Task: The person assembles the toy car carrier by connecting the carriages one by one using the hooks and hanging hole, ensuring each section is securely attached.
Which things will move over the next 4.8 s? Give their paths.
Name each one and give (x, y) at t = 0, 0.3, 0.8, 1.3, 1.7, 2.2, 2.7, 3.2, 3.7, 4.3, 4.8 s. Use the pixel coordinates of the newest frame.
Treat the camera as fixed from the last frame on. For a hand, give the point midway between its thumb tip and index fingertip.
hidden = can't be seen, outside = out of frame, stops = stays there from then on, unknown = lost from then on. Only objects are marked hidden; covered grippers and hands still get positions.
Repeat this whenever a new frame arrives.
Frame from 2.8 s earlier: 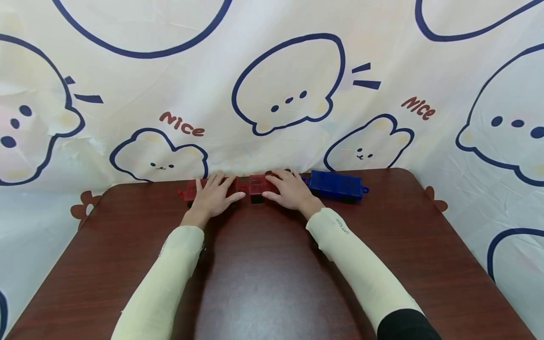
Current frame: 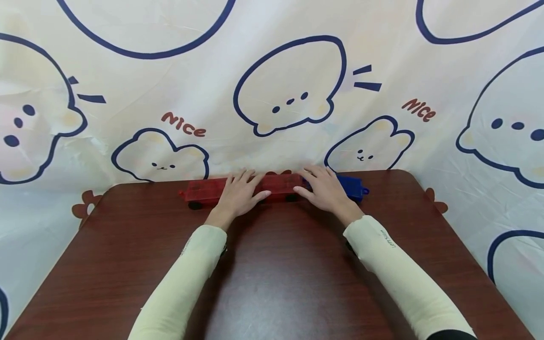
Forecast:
left hand: (261, 183) (263, 184) (269, 184) (272, 185) (275, 185) (278, 185) unknown
right hand: (290, 180) (298, 182) (304, 184) (309, 184) stops

